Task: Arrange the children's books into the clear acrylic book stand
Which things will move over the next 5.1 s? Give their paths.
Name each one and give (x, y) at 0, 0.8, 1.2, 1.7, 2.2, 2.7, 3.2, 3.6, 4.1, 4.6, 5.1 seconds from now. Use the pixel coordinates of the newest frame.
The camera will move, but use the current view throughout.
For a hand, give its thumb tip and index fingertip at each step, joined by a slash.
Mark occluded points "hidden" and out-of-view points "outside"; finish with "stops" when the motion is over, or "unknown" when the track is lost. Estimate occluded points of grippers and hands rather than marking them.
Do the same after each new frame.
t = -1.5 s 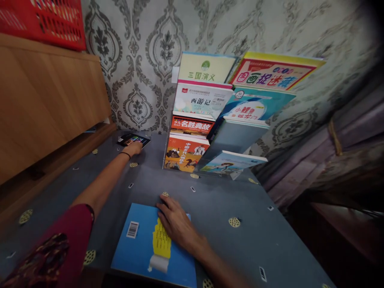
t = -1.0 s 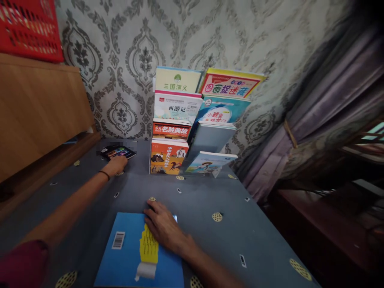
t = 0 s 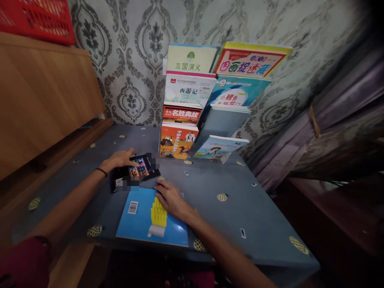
dark navy military sports book: (136, 170) (165, 187) (162, 187) (160, 189) (162, 192) (170, 201) (170, 201) (169, 199) (172, 197) (170, 199) (171, 195)
left hand: (140, 164)/(134, 157) (160, 202)/(166, 200) (174, 194)/(176, 185) (161, 187)/(156, 172) (158, 179)/(156, 168) (157, 185)/(158, 180) (158, 184)/(159, 177) (158, 185)/(159, 177) (157, 184)/(159, 177) (149, 183)/(159, 177) (153, 178)/(161, 175)
right hand: (156, 192)/(152, 188) (191, 176)/(184, 178) (176, 182)/(172, 174) (178, 186)/(179, 175) (189, 191)/(188, 179) (169, 174)/(164, 170) (169, 182)/(171, 171) (174, 197)/(175, 181) (154, 238)/(153, 212) (177, 240)/(176, 213) (177, 229)/(175, 206)

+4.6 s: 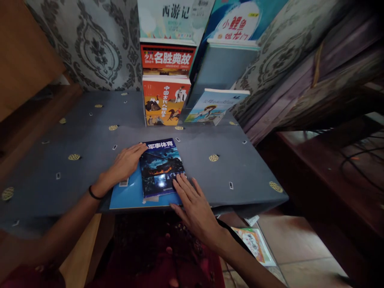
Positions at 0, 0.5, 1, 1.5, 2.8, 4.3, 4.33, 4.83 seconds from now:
dark navy military sports book: (162, 168) (162, 164) (178, 139) (179, 151) (186, 155) (191, 122) (189, 123) (187, 133)
left hand: (138, 155)/(148, 148) (141, 150)/(150, 145) (162, 121)/(160, 119) (168, 143)/(172, 140) (169, 147)/(175, 146) (174, 94)/(170, 100) (172, 94)/(168, 102) (172, 113)/(173, 116)
right hand: (172, 202)/(170, 180) (171, 193)/(168, 174) (203, 143)/(200, 140) (192, 147)/(189, 140) (197, 162)/(191, 153) (208, 126)/(199, 129) (208, 125)/(198, 127) (205, 128)/(199, 132)

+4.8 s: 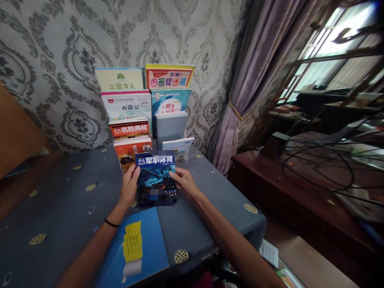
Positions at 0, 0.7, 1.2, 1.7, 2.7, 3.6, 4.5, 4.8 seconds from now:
dark navy military sports book: (157, 179) (179, 162) (180, 131) (180, 143) (175, 148) stops
left hand: (140, 166)/(143, 167) (165, 155)/(161, 160) (164, 131)/(164, 133) (166, 140)/(163, 140) (161, 150)/(160, 147) (159, 151)/(158, 144) stops
right hand: (169, 172)/(168, 175) (188, 158)/(185, 157) (191, 129)/(186, 127) unknown

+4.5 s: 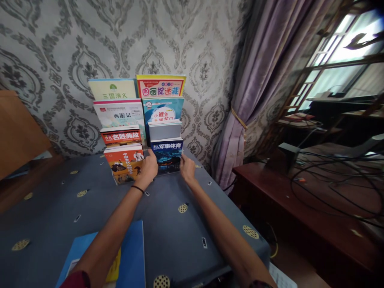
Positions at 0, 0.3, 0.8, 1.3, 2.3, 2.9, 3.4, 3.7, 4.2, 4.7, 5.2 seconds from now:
blue book with yellow heart: (117, 258) (117, 258) (117, 258) (117, 258) (117, 258) (117, 258) (117, 258) (117, 258) (117, 258) (114, 269) (120, 269)
right hand: (182, 158)/(179, 157) (179, 158)/(178, 157) (179, 158)/(179, 156) (179, 159)/(181, 154) (179, 159)/(177, 159) (177, 160)/(176, 161) (176, 163)/(175, 164) (173, 171)/(173, 175) outside/(74, 257) (123, 254)/(122, 222) (124, 262)/(123, 232)

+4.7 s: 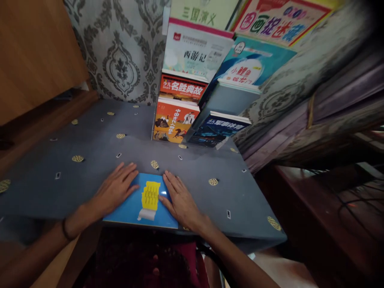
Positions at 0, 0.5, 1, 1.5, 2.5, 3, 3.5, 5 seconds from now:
blue book with yellow heart: (143, 200) (146, 202) (152, 199) (159, 182) (168, 173) (169, 173) (168, 174) (169, 176)
left hand: (137, 187)/(139, 173) (132, 219)/(147, 200) (132, 217)/(148, 203) (137, 187)/(139, 190) (164, 148)/(160, 144) (161, 151)/(155, 141) (159, 153)/(155, 145) (158, 158)/(158, 152)
right hand: (160, 196)/(161, 173) (161, 202)/(161, 181) (179, 207)/(168, 193) (177, 193)/(172, 187) (184, 158)/(176, 162) (183, 158)/(181, 155) (160, 164)/(157, 152) (153, 224)/(153, 199)

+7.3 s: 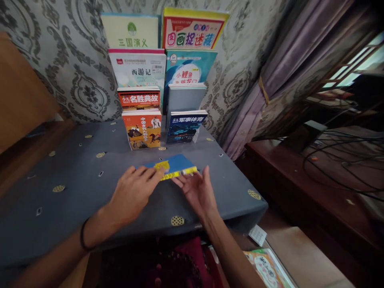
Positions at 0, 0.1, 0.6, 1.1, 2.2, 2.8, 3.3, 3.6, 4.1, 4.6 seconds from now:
blue book with yellow heart: (170, 167) (159, 174) (162, 188) (161, 188) (163, 158) (144, 177) (148, 174) (147, 171) (168, 160) (185, 138)
left hand: (150, 181)/(164, 173) (154, 188)/(169, 180) (157, 207)/(170, 198) (159, 208)/(169, 198) (137, 163)/(143, 163) (140, 166)/(136, 161) (144, 164)/(140, 160) (139, 158)/(139, 158) (159, 154)/(155, 152) (174, 138)/(172, 134)
right hand: (202, 165)/(179, 157) (205, 165)/(182, 160) (179, 180)/(175, 172) (148, 187)/(143, 178) (175, 168)/(174, 164) (150, 166)/(150, 163) (153, 163)/(153, 163) (155, 162)/(154, 160) (174, 151)/(172, 150) (193, 134)/(190, 130)

